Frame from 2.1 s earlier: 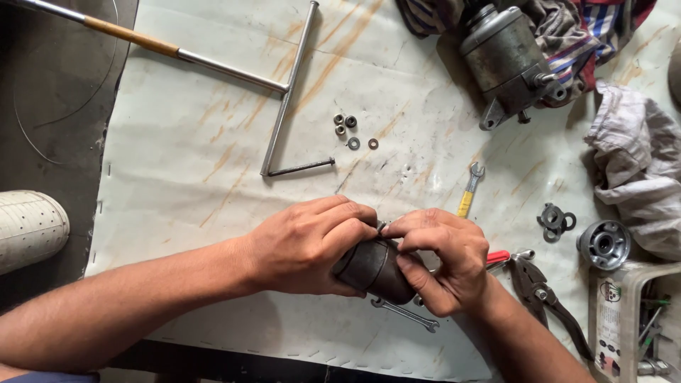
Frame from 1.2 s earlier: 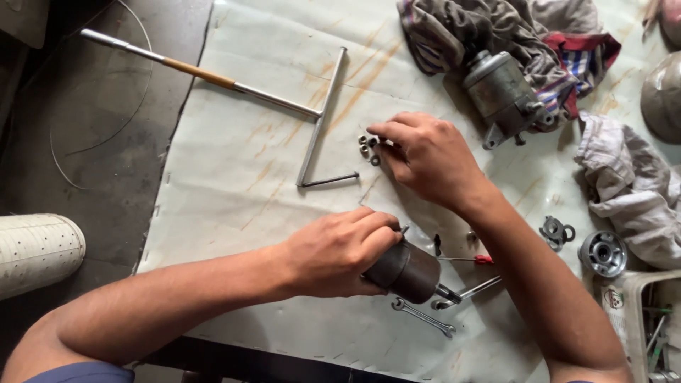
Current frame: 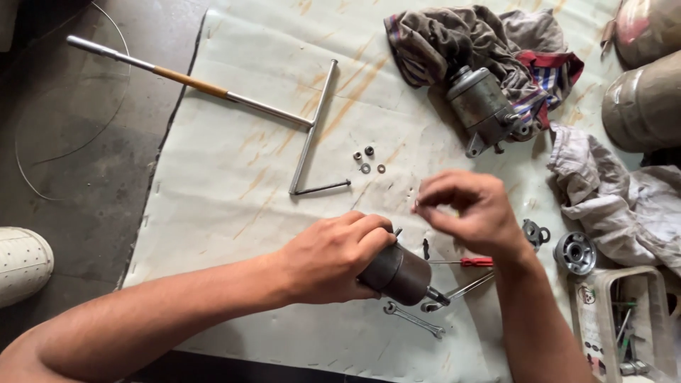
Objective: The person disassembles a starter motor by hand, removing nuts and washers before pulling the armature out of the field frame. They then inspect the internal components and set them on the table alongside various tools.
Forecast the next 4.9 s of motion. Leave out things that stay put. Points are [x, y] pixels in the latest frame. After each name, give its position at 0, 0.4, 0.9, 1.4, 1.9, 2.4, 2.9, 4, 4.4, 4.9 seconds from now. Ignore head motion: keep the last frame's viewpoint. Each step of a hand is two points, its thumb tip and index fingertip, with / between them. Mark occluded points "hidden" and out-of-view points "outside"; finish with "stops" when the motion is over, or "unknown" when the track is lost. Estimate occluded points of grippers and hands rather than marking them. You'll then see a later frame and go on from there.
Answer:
dark cylindrical starter motor body with shaft: [396, 273] [395, 274] [384, 273] [381, 275] [383, 275] [386, 273] stops
small silver hex nut: [416, 206] [402, 232] [398, 234] [403, 236] [407, 234] [406, 234] [406, 232] [398, 232] stops
left hand: [374, 290]/[387, 242] [375, 293]/[393, 236] [365, 295]/[388, 235] [356, 298]/[387, 242] [358, 299]/[389, 239] [360, 298]/[392, 235] [363, 296]/[399, 220] [367, 302]/[396, 224] [367, 301]/[387, 232] [364, 299]/[382, 236]
right hand: [419, 209]/[420, 199] [413, 240]/[407, 228] [405, 242]/[397, 228] [437, 240]/[410, 247] [479, 224]/[413, 217] [469, 230]/[413, 225] [455, 234]/[422, 233] [409, 242]/[413, 238] stops

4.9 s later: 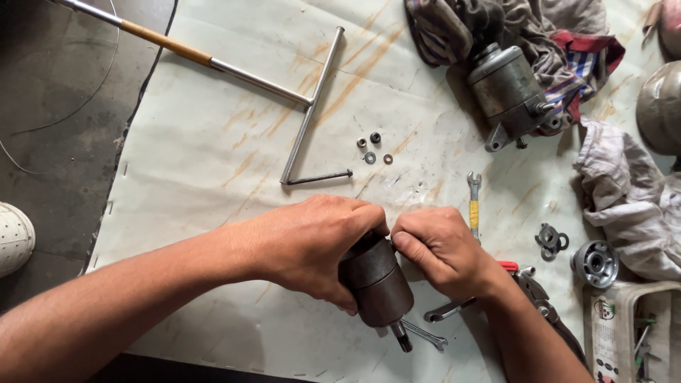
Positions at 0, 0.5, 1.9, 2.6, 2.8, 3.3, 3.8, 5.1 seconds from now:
dark cylindrical starter motor body with shaft: [377, 282] [371, 279] [378, 278] [358, 274] [358, 277] [360, 281] [362, 280] [363, 266]
small black nut: [376, 138] [376, 138] [376, 138] [396, 164] [391, 223] [396, 242] [395, 242] [392, 220]
left hand: [346, 308]/[370, 239] [341, 305]/[367, 235] [350, 301]/[361, 234] [326, 304]/[351, 230] [326, 307]/[352, 232] [329, 305]/[362, 241] [327, 306]/[365, 243] [351, 158]/[354, 154]
right hand: [398, 240]/[402, 244] [392, 242]/[391, 239] [416, 207]/[405, 212] [394, 166]/[396, 152] [409, 212]/[403, 199] [396, 245]/[388, 232] [393, 238]/[397, 241] [415, 158]/[423, 153]

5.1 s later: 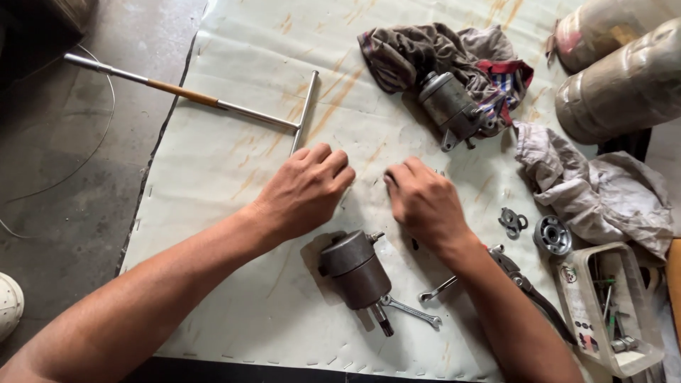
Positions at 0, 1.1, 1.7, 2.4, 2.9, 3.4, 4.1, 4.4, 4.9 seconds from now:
dark cylindrical starter motor body with shaft: [355, 270] [355, 270] [355, 270] [363, 277] [362, 276] [361, 276] [362, 280] [364, 296] [364, 297]
flat silver washer: hidden hidden [381, 223] [383, 243] hidden hidden hidden hidden hidden
left hand: [334, 187]/[336, 183] [348, 190]/[345, 190] [378, 219]/[381, 214] [363, 265]/[378, 236] [358, 263]/[371, 228] [343, 295]/[358, 235] [342, 297]/[362, 240] [342, 312]/[371, 256] [341, 310]/[370, 257]
right hand: [386, 182]/[392, 178] [380, 250]/[372, 239] [385, 229]/[385, 218] [387, 247]/[393, 238] [413, 245]/[394, 226] [389, 239]/[387, 225] [388, 245]/[385, 231] [386, 251]/[396, 262] [435, 260]/[389, 254]

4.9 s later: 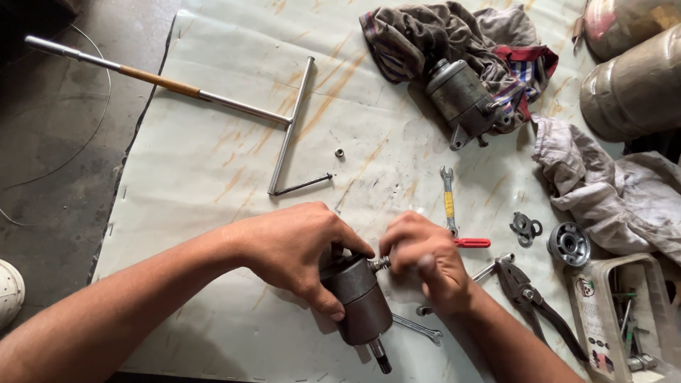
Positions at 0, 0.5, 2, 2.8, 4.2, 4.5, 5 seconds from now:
dark cylindrical starter motor body with shaft: [358, 300] [359, 302] [353, 303] [344, 303] [340, 293] [340, 304] [337, 311]
left hand: [330, 315]/[366, 258] [331, 315]/[365, 256] [327, 317]/[360, 259] [313, 317]/[349, 256] [349, 343]/[346, 260] [346, 355]/[353, 269] [340, 370]/[349, 271]
right hand: [432, 268]/[386, 256] [428, 269]/[391, 249] [385, 258]/[397, 274] [370, 263]/[371, 262] [376, 282]/[375, 263] [373, 290]/[376, 271] [374, 300]/[378, 280]

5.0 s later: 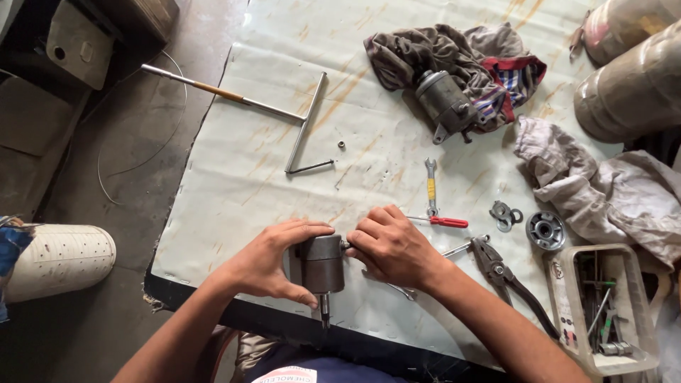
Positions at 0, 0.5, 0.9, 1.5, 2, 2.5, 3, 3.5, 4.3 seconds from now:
dark cylindrical starter motor body with shaft: [322, 265] [317, 253] [300, 215] [149, 118] [190, 124] [224, 82] [249, 66] [207, 74] [107, 84]
dark steel pliers: [503, 278] [503, 278] [503, 278] [503, 278] [503, 278] [529, 263] [550, 220] outside outside
left hand: [315, 303]/[330, 229] [313, 293]/[326, 223] [297, 253]/[305, 177] [81, 78]/[204, 92] [186, 80]/[229, 97] [250, 19]/[280, 49] [281, 4]/[308, 49] [233, 0]/[273, 52] [135, 16]/[208, 58]
right hand: [348, 254]/[352, 239] [344, 245]/[350, 236] [349, 250]/[363, 224] [389, 172]/[406, 160] [425, 235]/[435, 241] [529, 305]/[544, 281] [578, 307]/[563, 268] outside unknown

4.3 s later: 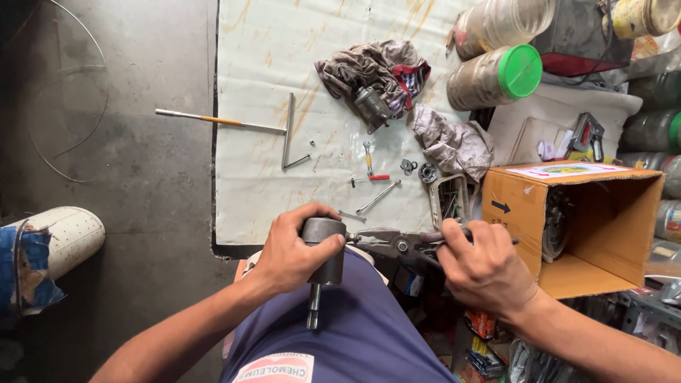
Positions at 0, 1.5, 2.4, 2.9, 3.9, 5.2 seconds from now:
dark cylindrical starter motor body with shaft: [323, 251] [352, 243] [376, 257] [365, 230] [374, 233] [343, 249]
dark steel pliers: [415, 244] [396, 232] [422, 222] stops
grey tabbed lock washer: [406, 165] [406, 165] [406, 165] [406, 165] [395, 197] hidden
left hand: [341, 240]/[337, 224] [338, 218]/[353, 226] [360, 233]/[378, 235] [351, 205]/[374, 215] [361, 211]/[381, 222] [328, 227]/[346, 238]
right hand: [452, 253]/[459, 248] [402, 255]/[399, 243] [400, 262]/[399, 227] [418, 185]/[426, 176] [411, 201]/[403, 185] [418, 173]/[429, 163]

